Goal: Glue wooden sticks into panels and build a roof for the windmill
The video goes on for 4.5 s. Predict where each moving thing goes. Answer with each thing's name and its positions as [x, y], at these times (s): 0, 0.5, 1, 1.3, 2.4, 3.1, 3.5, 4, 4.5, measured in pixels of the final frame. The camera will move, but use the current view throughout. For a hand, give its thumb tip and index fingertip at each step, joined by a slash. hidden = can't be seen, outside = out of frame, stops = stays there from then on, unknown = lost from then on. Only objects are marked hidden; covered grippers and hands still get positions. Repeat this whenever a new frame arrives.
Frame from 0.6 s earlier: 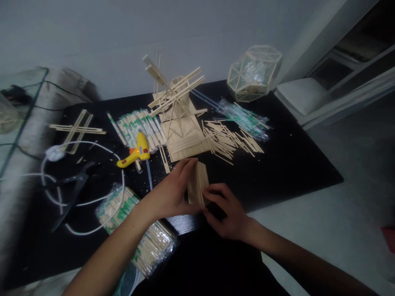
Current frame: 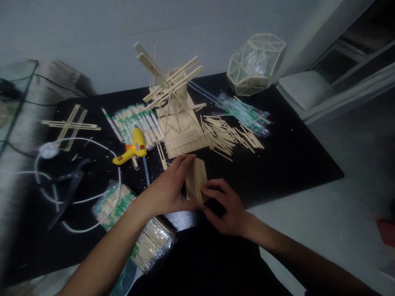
triangular wooden stick roof: [196, 181] [197, 181] [196, 182] [195, 183] [200, 179] [198, 184] [202, 186] stops
left hand: [202, 206]/[199, 155] [203, 207]/[199, 154] [200, 201]/[198, 156] [184, 169]/[188, 167] [191, 176]/[194, 174] [193, 178]/[195, 175] [196, 180]/[198, 174] [197, 176]/[199, 172] [195, 177]/[196, 173]
right hand: [205, 207]/[200, 191] [208, 207]/[202, 189] [202, 210]/[203, 193] [206, 197]/[206, 192] [212, 179]/[211, 179] [207, 178]/[207, 178] [200, 184]/[204, 178] [196, 181]/[202, 176] [203, 182]/[207, 177]

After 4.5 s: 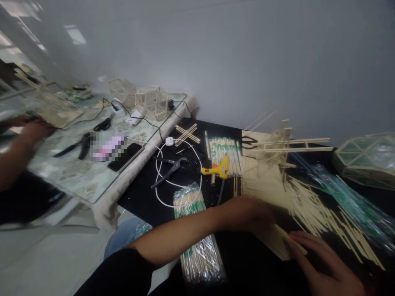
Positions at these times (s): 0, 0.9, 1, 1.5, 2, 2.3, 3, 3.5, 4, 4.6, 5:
triangular wooden stick roof: [279, 242] [282, 233] [282, 235] [284, 234] [283, 235] [280, 232] [280, 231] [280, 232] [285, 231] [275, 209] [277, 202]
left hand: [271, 229]/[272, 226] [276, 224]/[277, 225] [275, 225]/[277, 226] [277, 225]/[278, 225] [276, 226]/[276, 224] [271, 220]/[270, 219] [271, 220]/[270, 220] [271, 222]/[270, 219] [267, 231]/[267, 205] [259, 186]/[257, 190] [256, 181]/[258, 183]
right hand: [291, 243]/[289, 241] [296, 239]/[296, 241] [297, 240]/[297, 242] [299, 244]/[300, 244] [301, 246]/[303, 247] [303, 248]/[305, 246] [302, 247]/[304, 247] [300, 247]/[304, 244] [317, 241]/[316, 239] [316, 214]/[312, 216] [318, 212]/[313, 211]

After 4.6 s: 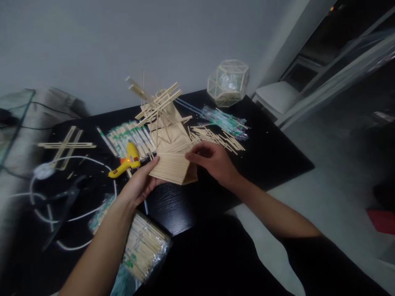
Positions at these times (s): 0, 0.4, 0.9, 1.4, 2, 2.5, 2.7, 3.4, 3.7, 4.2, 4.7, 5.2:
triangular wooden stick roof: [175, 168] [172, 162] [177, 164] [159, 142] [127, 157] [119, 162] [107, 169] [96, 197] [83, 199] [92, 190] [163, 144] [180, 138]
bunch of short wooden sticks: [175, 147] [175, 147] [175, 147] [175, 147] [172, 153] [170, 154] [169, 154] [167, 156] [159, 170] [144, 194] [145, 188] [145, 188]
left hand: [161, 156]/[167, 160] [154, 155]/[162, 153] [158, 154]/[169, 163] [161, 152]/[144, 127] [119, 167]/[100, 148] [111, 174]/[90, 155] [96, 181]/[73, 163] [85, 215]/[52, 198] [61, 219]/[36, 206] [81, 209]/[48, 196] [161, 154]/[156, 135] [180, 144]/[176, 128]
right hand: [184, 156]/[192, 156] [184, 153]/[190, 152] [185, 154]/[188, 156] [197, 149]/[193, 147] [171, 157]/[168, 147] [174, 156]/[173, 157] stops

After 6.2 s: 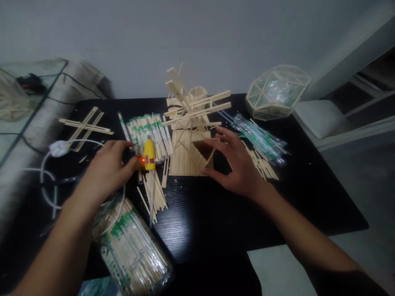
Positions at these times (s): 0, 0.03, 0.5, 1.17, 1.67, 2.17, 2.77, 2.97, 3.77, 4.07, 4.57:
yellow hot glue gun: [148, 156] [148, 156] [147, 153] [148, 154] [144, 158] [151, 143] [159, 155] [160, 159] [154, 161] [149, 158] [151, 159]
left hand: [138, 156]/[133, 147] [138, 158]/[134, 149] [141, 167]/[141, 155] [152, 163]/[150, 160] [153, 164]/[150, 163] [161, 154]/[160, 154] [163, 160]/[158, 166] [164, 162]/[161, 166] [161, 164]/[161, 165] stops
right hand: [203, 170]/[204, 141] [203, 170]/[204, 141] [200, 167]/[202, 141] [200, 170]/[207, 138] [199, 170]/[216, 136] [202, 169]/[218, 135] [203, 172]/[216, 138] [203, 173]/[218, 140] [208, 173]/[214, 135] [211, 173]/[209, 137] [205, 167]/[203, 155]

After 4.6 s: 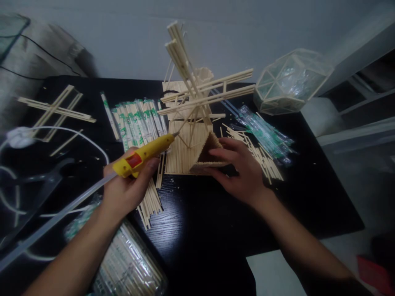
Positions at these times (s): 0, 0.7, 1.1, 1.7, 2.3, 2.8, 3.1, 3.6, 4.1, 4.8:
triangular wooden stick roof: [210, 154] [217, 148] [227, 146] [216, 153] [224, 151] [217, 147] stops
yellow hot glue gun: [143, 155] [157, 173] [173, 185] [177, 188] [177, 192] [168, 197] [167, 196] [168, 195] [167, 193] [159, 186]
left hand: [154, 159]/[152, 162] [164, 179]/[153, 181] [180, 193]/[176, 189] [178, 196]/[176, 191] [184, 198]/[182, 190] [180, 201]/[176, 192] [180, 202]/[175, 192] [180, 199]/[176, 192] [183, 198]/[175, 194] [175, 189]/[164, 190]
right hand: [209, 167]/[209, 153] [227, 152]/[230, 149] [244, 142]/[242, 136] [219, 161]/[219, 159] [244, 143]/[241, 141] [240, 138]/[234, 142] [238, 138]/[233, 142] stops

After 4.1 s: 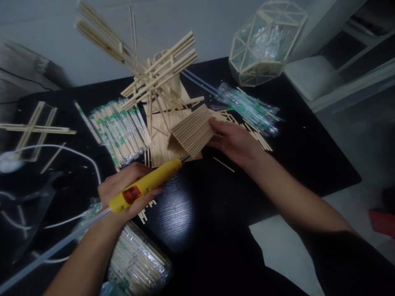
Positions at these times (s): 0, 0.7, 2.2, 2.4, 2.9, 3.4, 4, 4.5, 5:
triangular wooden stick roof: [191, 132] [191, 133] [190, 135] [191, 134] [192, 134] [194, 132] [195, 130] [197, 126] [199, 124]
yellow hot glue gun: [145, 185] [136, 180] [127, 171] [128, 171] [128, 170] [129, 170] [130, 169] [132, 168] [133, 166]
left hand: [162, 186]/[155, 184] [152, 180]/[145, 183] [142, 171]/[137, 178] [143, 170]/[136, 178] [143, 171]/[140, 171] [143, 169]/[137, 176] [144, 167]/[136, 178] [145, 166]/[137, 178] [147, 165]/[137, 178]
right hand: [209, 118]/[208, 124] [208, 119]/[208, 125] [207, 121]/[208, 125] [207, 120]/[207, 124] [208, 120]/[207, 123] [209, 118]/[208, 122] [211, 115]/[209, 119] [214, 112]/[213, 115] [216, 112]/[215, 114]

